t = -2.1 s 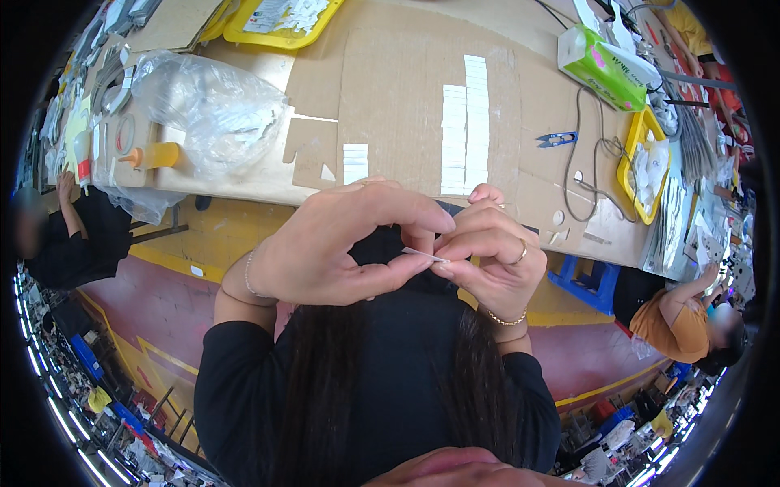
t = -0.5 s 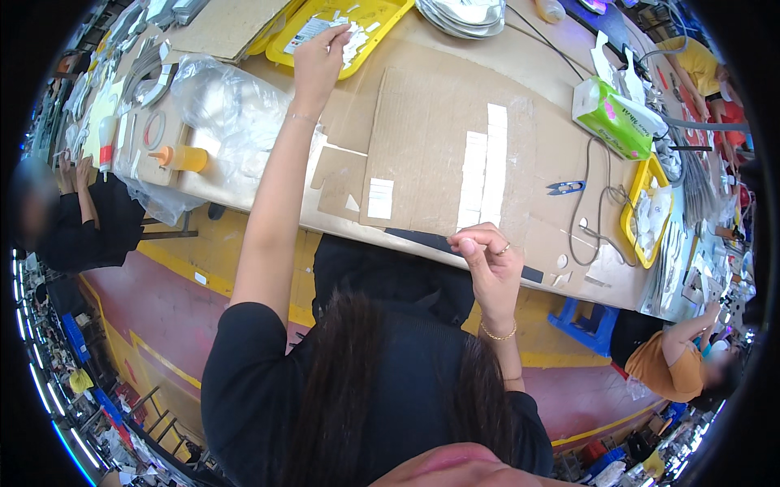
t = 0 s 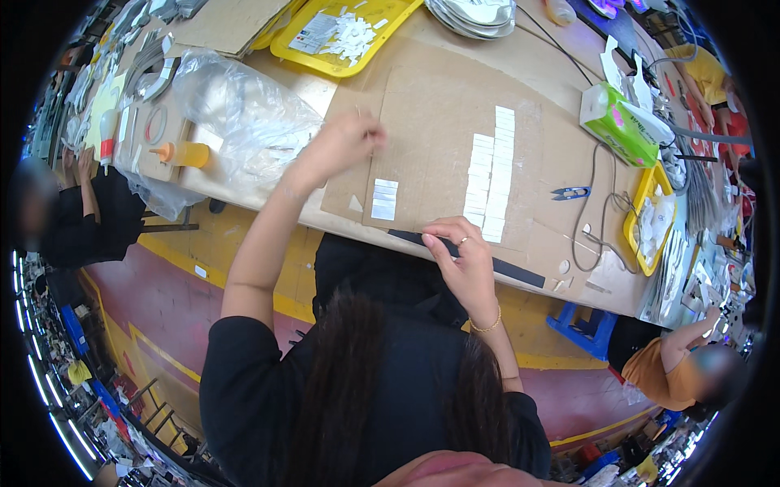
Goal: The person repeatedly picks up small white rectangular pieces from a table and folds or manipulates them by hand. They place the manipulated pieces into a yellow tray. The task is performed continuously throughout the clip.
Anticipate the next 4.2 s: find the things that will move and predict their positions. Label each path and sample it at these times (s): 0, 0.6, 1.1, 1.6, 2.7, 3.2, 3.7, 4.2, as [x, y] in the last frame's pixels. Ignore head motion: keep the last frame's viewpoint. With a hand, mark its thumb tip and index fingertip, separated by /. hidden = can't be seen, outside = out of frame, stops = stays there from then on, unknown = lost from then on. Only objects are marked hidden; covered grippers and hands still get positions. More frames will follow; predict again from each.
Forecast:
small white rectangular piece: [386, 184] [389, 191] [422, 208] [446, 234] [459, 291] [460, 302] [461, 305] [465, 269]
left hand: [377, 140]/[376, 130] [381, 194]/[369, 189] [413, 197]/[412, 190] [434, 222]/[431, 216] [430, 288]/[440, 277] [430, 303]/[435, 296] [430, 307]/[435, 300] [432, 273]/[439, 233]
right hand: [427, 239]/[431, 232] [409, 238]/[414, 227] [440, 220]/[443, 208] [449, 234]/[446, 227] [437, 301]/[455, 288] [438, 311]/[455, 306] [441, 324]/[457, 307] [450, 292]/[455, 278]

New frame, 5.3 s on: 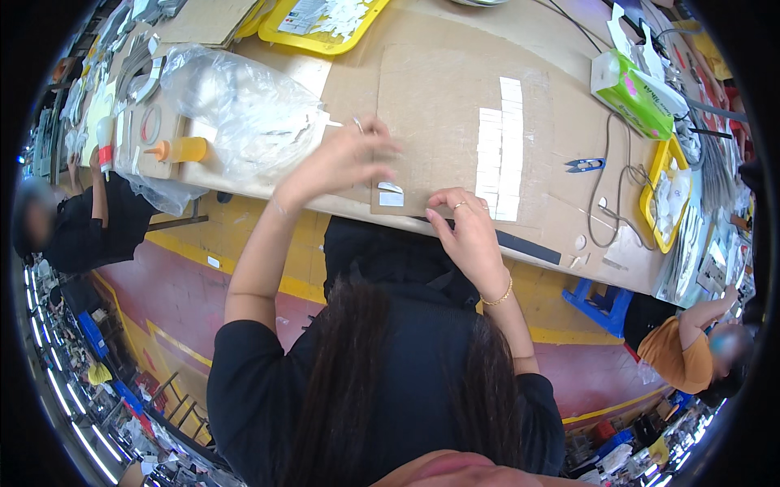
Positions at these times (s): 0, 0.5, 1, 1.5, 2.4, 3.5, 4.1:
small white rectangular piece: hidden [397, 138] [438, 178] [459, 175] [469, 225] [487, 290] [483, 288]
small white rectangular piece: hidden [400, 128] [432, 158] [431, 147] [466, 145] [475, 226] [472, 244]
left hand: [386, 165]/[391, 145] [390, 128]/[391, 131] [420, 156]/[419, 146] [413, 152]/[426, 131] [449, 226]/[474, 158] [455, 279]/[507, 244] [453, 284]/[501, 259]
right hand: [431, 214]/[436, 201] [425, 204]/[431, 192] [442, 174]/[441, 174] [469, 177]/[463, 177] [469, 236]/[472, 219] [467, 304]/[491, 285] [471, 299]/[493, 284]

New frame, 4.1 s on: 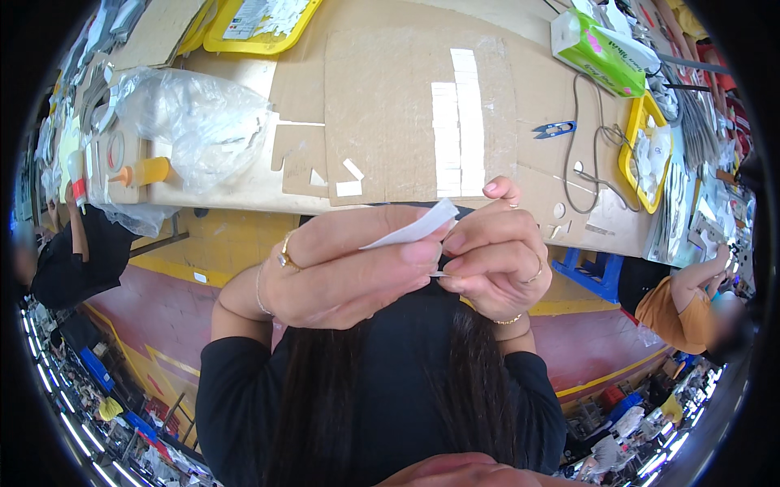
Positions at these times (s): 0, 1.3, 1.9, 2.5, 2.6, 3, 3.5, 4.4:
small white rectangular piece: [438, 274] [263, 1] hidden hidden hidden hidden hidden hidden
small white rectangular piece: [414, 228] hidden [322, 19] [429, 169] [434, 172] [425, 185] [447, 229] hidden
left hand: [409, 273]/[434, 242] [275, 11]/outside [309, 33]/[320, 22] [410, 175]/[421, 165] [413, 183]/[422, 168] [423, 196]/[432, 165] [422, 228]/[454, 209] [434, 275]/[456, 281]
right hand: [429, 287]/[451, 269] [434, 195]/[434, 157] [433, 179]/[431, 156] [450, 170]/[433, 168] [447, 173]/[435, 172] [438, 197]/[436, 186] [435, 232]/[449, 222] [427, 280]/[453, 268]

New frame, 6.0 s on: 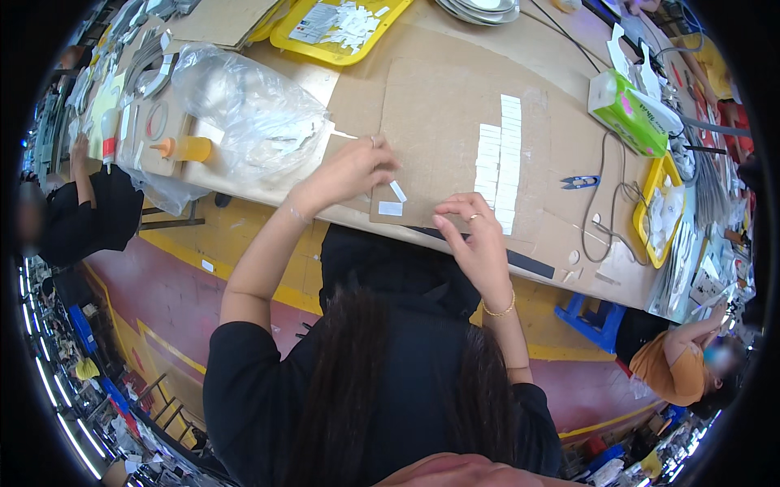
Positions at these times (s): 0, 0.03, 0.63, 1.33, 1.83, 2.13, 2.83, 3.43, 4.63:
small white rectangular piece: [399, 191] [399, 191] [401, 188] [459, 217] [470, 246] [471, 252] [476, 273] [477, 274] hidden
left hand: [389, 166]/[391, 152] [389, 180]/[391, 165] [394, 178]/[387, 171] [433, 218]/[441, 205] [439, 247]/[450, 236] [441, 253]/[450, 241] [434, 275]/[448, 276] [441, 283]/[454, 275] [391, 149]/[390, 138]
right hand: [441, 221]/[445, 212] [436, 221]/[439, 211] [425, 221]/[429, 208] [460, 226]/[456, 221] [455, 265]/[460, 247] [452, 270]/[458, 251] [449, 289]/[465, 273] [454, 284]/[471, 274] [466, 226]/[463, 220]

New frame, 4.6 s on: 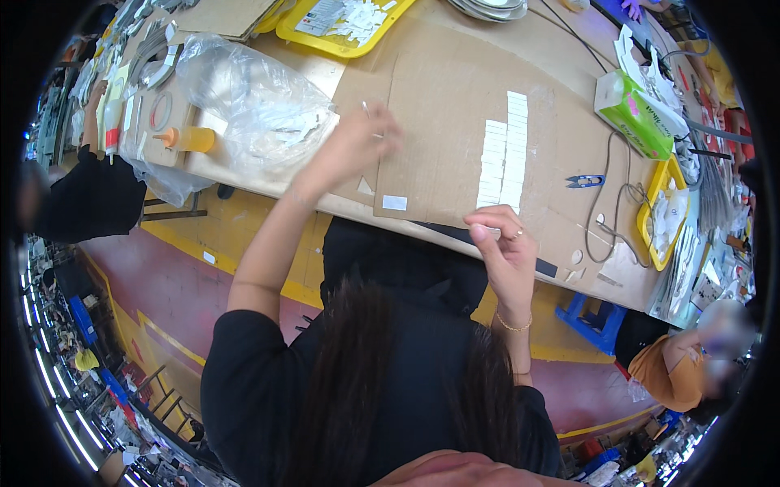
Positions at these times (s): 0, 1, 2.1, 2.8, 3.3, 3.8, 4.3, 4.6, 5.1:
small white rectangular piece: [395, 200] [397, 196] [477, 260] [482, 271] [483, 275] [471, 238] [354, 17] hidden hidden
left hand: [396, 148]/[395, 137] [387, 200]/[383, 197] [452, 257]/[467, 247] [448, 275]/[480, 259] [451, 275]/[481, 256] [445, 230]/[446, 197] [357, 21]/[352, 16] [373, 73]/[371, 61] [389, 211]/[383, 202]
right hand: [470, 227]/[468, 221] [424, 236]/[427, 218] [452, 271]/[469, 253] [447, 281]/[473, 270] [448, 283]/[473, 275] [453, 278]/[476, 216] [463, 250]/[471, 227] [462, 232]/[464, 220] [424, 239]/[430, 215]

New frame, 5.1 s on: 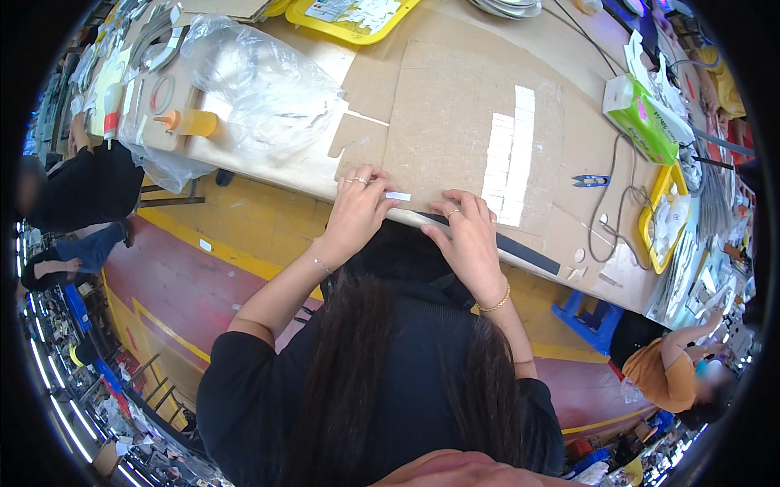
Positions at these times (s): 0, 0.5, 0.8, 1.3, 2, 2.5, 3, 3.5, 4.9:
small white rectangular piece: [397, 196] [400, 197] [404, 196] [455, 217] [464, 253] [469, 257] [460, 205] hidden hidden
left hand: [394, 202]/[389, 192] [391, 197]/[385, 191] [392, 201]/[388, 195] [435, 219]/[437, 211] [439, 253]/[441, 246] [442, 260]/[447, 249] [433, 201]/[428, 182] [364, 18]/[358, 11] [493, 103]/[490, 98]
right hand: [429, 231]/[436, 207] [429, 228]/[435, 208] [430, 225]/[436, 205] [463, 219]/[454, 220] [448, 270]/[462, 257] [452, 270]/[467, 263] [491, 266]/[496, 225] [494, 237]/[498, 222] [491, 215]/[497, 204]

